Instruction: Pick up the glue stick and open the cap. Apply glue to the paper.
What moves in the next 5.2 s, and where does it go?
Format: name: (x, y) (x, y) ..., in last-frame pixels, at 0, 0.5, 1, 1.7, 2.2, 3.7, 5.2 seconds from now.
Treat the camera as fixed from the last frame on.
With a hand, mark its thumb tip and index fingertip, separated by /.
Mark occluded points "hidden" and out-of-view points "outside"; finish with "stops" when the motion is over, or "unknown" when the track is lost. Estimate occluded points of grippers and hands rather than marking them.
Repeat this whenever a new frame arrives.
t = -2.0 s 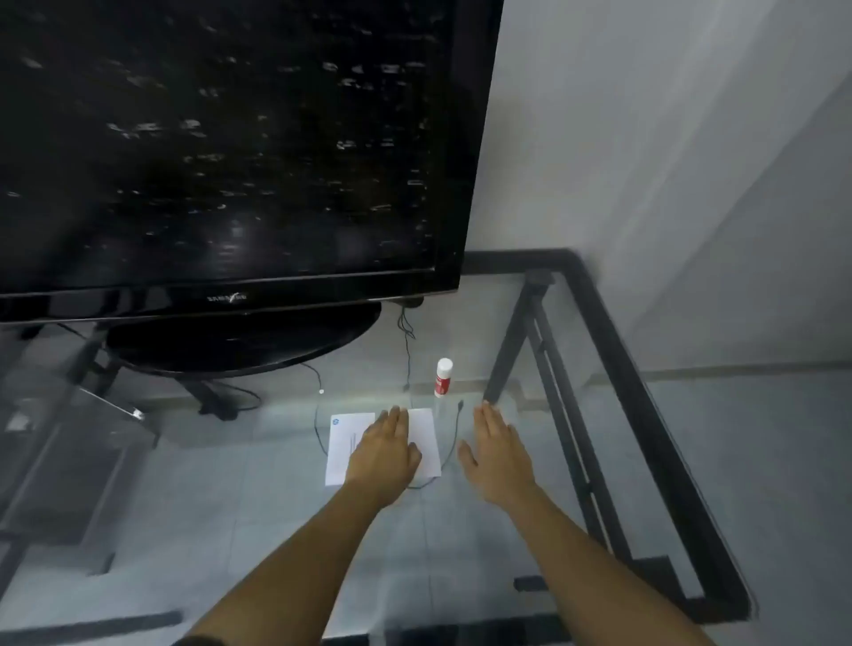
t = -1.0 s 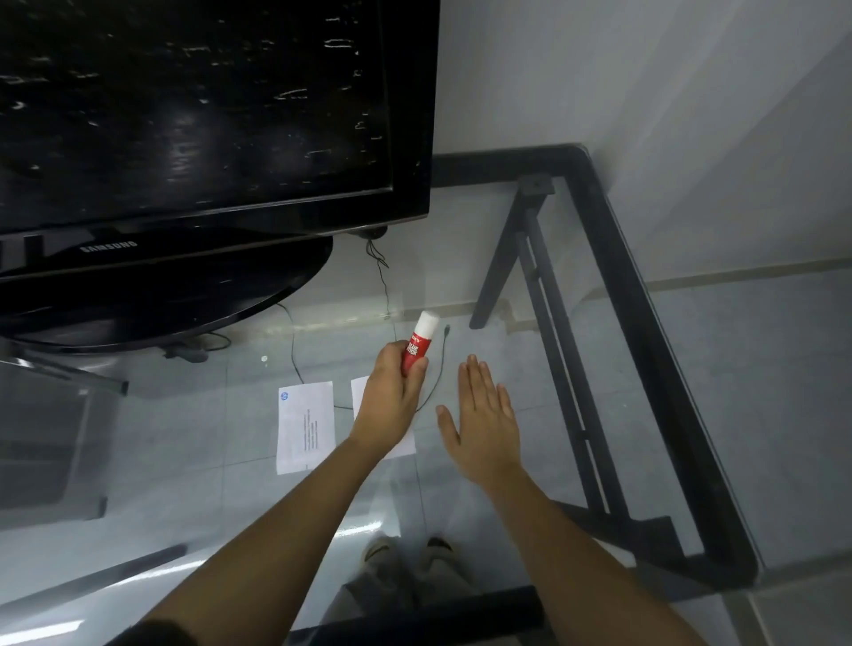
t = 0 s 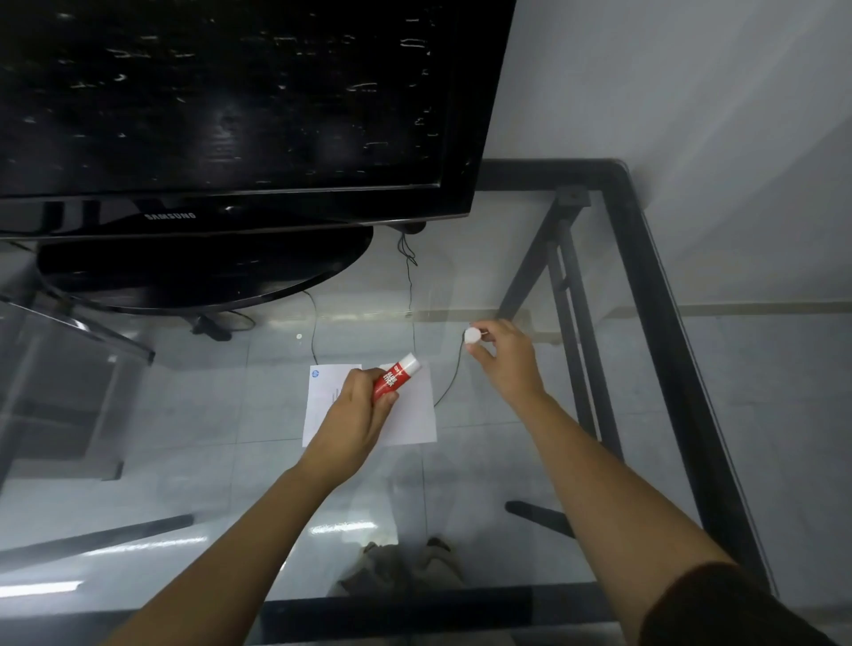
red and white glue stick: (393, 378) (395, 346) (424, 388) (397, 450) (406, 459) (371, 403) (338, 393)
left hand: (394, 392)/(384, 375) (382, 363)/(385, 344) (399, 415)/(382, 396) (344, 474)/(353, 458) (356, 488)/(349, 451) (328, 438)/(311, 404) (305, 386)/(328, 387)
right hand: (467, 346)/(472, 328) (460, 349)/(465, 333) (445, 381)/(429, 368) (412, 443)/(406, 424) (426, 447)/(421, 423) (382, 402)/(386, 378) (418, 424)/(426, 378)

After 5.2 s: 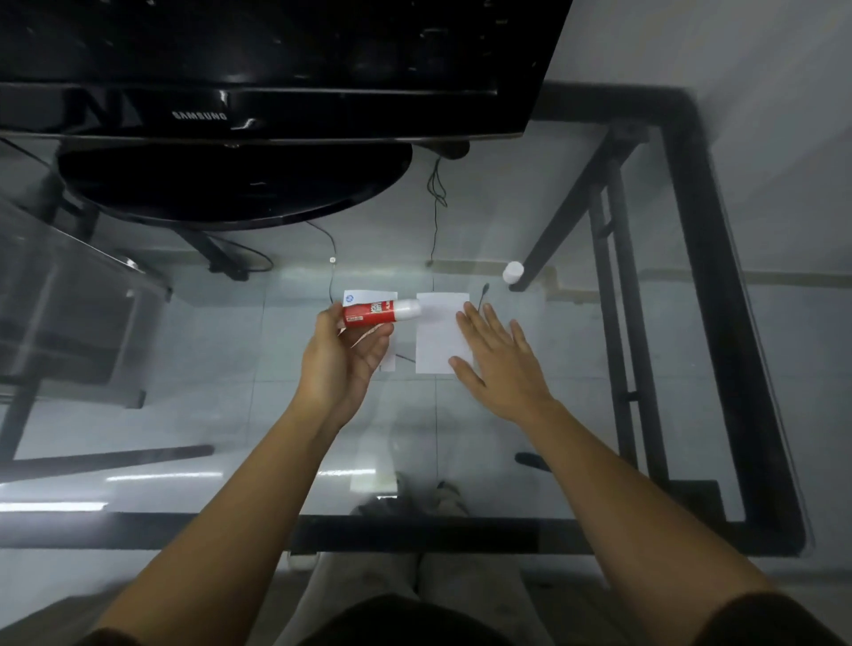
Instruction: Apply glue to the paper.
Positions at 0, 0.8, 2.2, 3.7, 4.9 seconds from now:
red and white glue stick: (377, 313) (420, 347) (430, 339) (441, 288) (451, 293)
left hand: (343, 303)/(367, 306) (430, 364)/(426, 348) (444, 360)/(434, 341) (453, 303)/(438, 288) (465, 322)/(452, 307)
right hand: (455, 355)/(464, 310) (451, 358)/(465, 309) (460, 355)/(468, 309) (461, 357)/(467, 301) (461, 354)/(494, 295)

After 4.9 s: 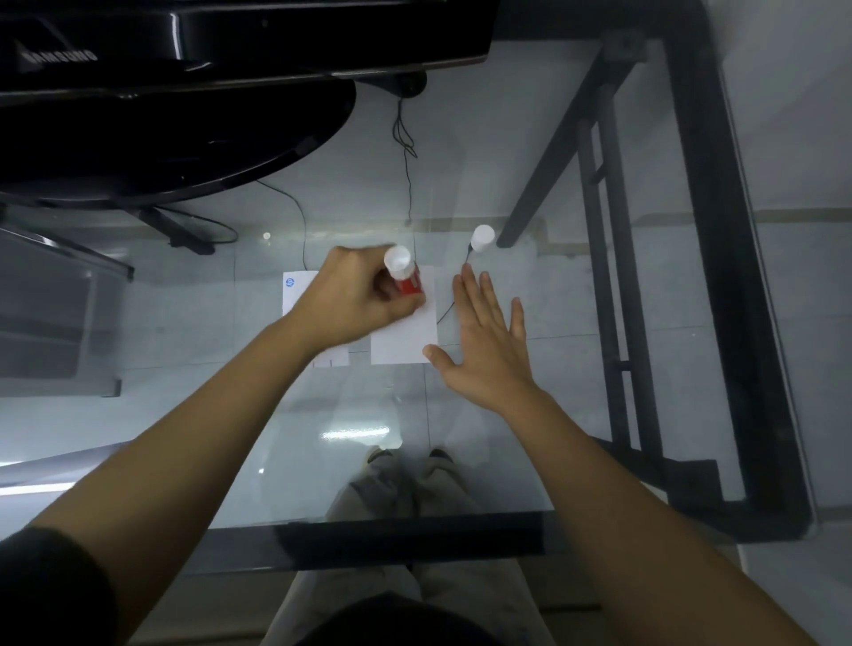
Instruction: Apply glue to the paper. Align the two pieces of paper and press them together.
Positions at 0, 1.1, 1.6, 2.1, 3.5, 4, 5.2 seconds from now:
red and white glue stick: (405, 272) (409, 291) (402, 265) (378, 240) (448, 199) stops
blank white paper: (403, 321) (403, 321) (403, 321) (403, 321) (403, 321) (402, 317) (465, 307)
printed paper with blue logo: (304, 302) (304, 302) (304, 302) (304, 302) (304, 302) (304, 302) (334, 325)
left hand: (423, 306)/(408, 288) (423, 315)/(406, 295) (416, 297)/(399, 282) (394, 262)/(377, 253) (421, 233)/(420, 185) (398, 311)/(386, 275) (319, 349)/(314, 320)
right hand: (425, 340)/(460, 269) (426, 339)/(460, 269) (426, 340)/(460, 270) (427, 339)/(460, 270) (426, 342)/(436, 283) (427, 344)/(436, 282) (491, 319)/(496, 302)

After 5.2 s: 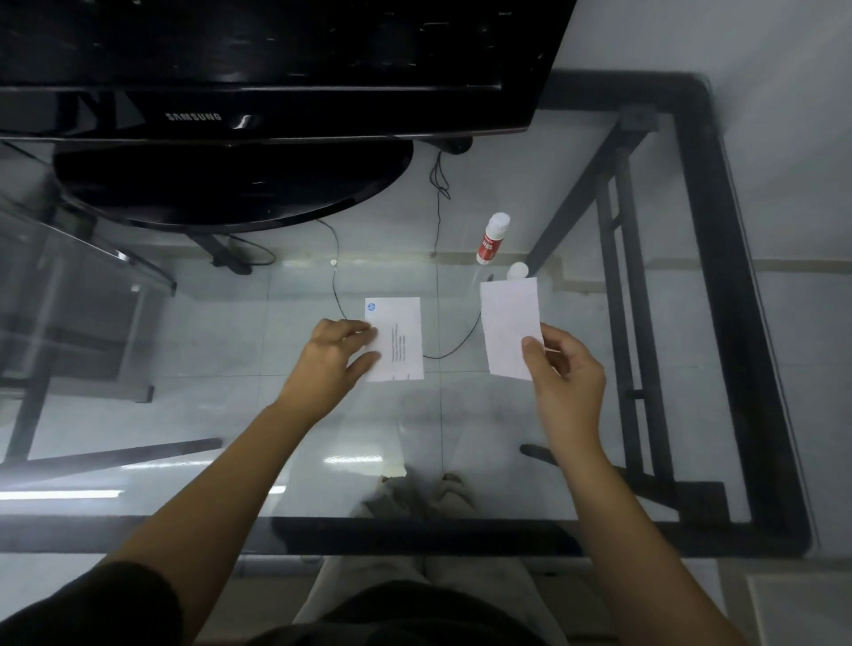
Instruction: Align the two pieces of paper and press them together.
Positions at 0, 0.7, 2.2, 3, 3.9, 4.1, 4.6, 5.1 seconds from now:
blank white paper: (511, 328) (477, 322) (441, 337) stops
printed paper with blue logo: (394, 338) (436, 348) (436, 348) (436, 348) (436, 348) (436, 348) (436, 348) hidden
left hand: (372, 360)/(370, 335) (424, 314)/(429, 315) (417, 304)/(399, 290) (412, 308)/(394, 289) (410, 309)/(396, 289) (414, 307)/(395, 286) (416, 308)/(393, 290) (418, 365)/(388, 350)
right hand: (528, 340)/(533, 326) (479, 362)/(482, 343) (458, 305)/(482, 292) (456, 304)/(479, 288) (456, 304)/(479, 287) (456, 304)/(482, 284) (459, 343)/(451, 306) (458, 343)/(451, 304)

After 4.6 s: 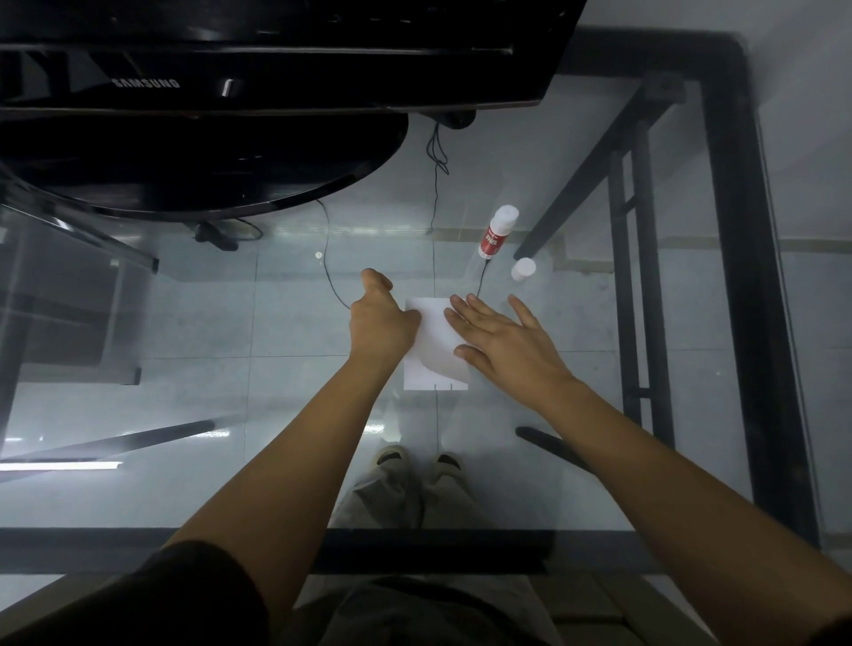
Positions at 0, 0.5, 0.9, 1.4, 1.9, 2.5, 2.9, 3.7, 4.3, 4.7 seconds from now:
left hand: (411, 307)/(386, 286) (413, 370)/(381, 354) (433, 351)/(424, 291) (424, 383)/(424, 325) (418, 360)/(412, 310) (418, 358)/(413, 309) (417, 360)/(412, 310) (420, 361)/(414, 310) (430, 408)/(446, 351) (440, 390)/(449, 329)
right hand: (458, 345)/(449, 304) (457, 345)/(449, 302) (456, 350)/(451, 301) (456, 350)/(450, 301) (439, 386)/(446, 329) (455, 374)/(458, 317) (458, 351)/(458, 298) (475, 336)/(458, 290) (463, 376)/(464, 315) (464, 378)/(463, 315)

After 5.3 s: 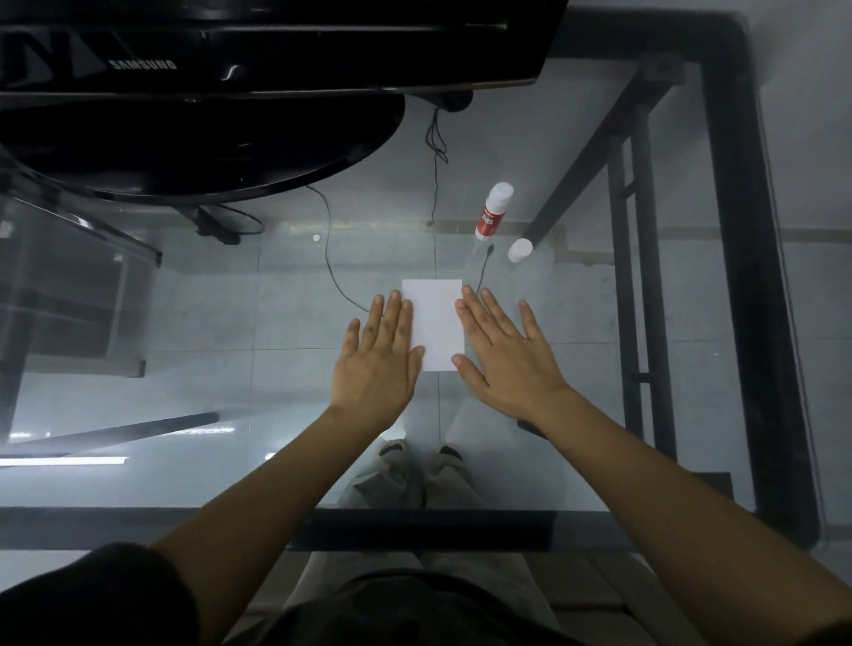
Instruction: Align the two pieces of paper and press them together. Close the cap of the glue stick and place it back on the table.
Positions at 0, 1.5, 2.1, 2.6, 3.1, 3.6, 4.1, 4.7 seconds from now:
red and white glue stick: (493, 213) (447, 218) (459, 210) (444, 199) (463, 237) (451, 292) (471, 238) (401, 271)
left hand: (418, 344)/(398, 297) (451, 250)/(432, 216) (379, 250)/(419, 247) (330, 214)/(416, 314) (340, 338)/(421, 339) (371, 368)/(323, 535) (437, 364)/(386, 326) (391, 328)/(357, 318)
right hand: (453, 350)/(462, 294) (475, 206)/(463, 205) (469, 167)/(439, 187) (470, 152)/(447, 139) (503, 192)/(471, 163) (517, 288)/(468, 195) (521, 244)/(487, 176) (523, 255)/(527, 218)

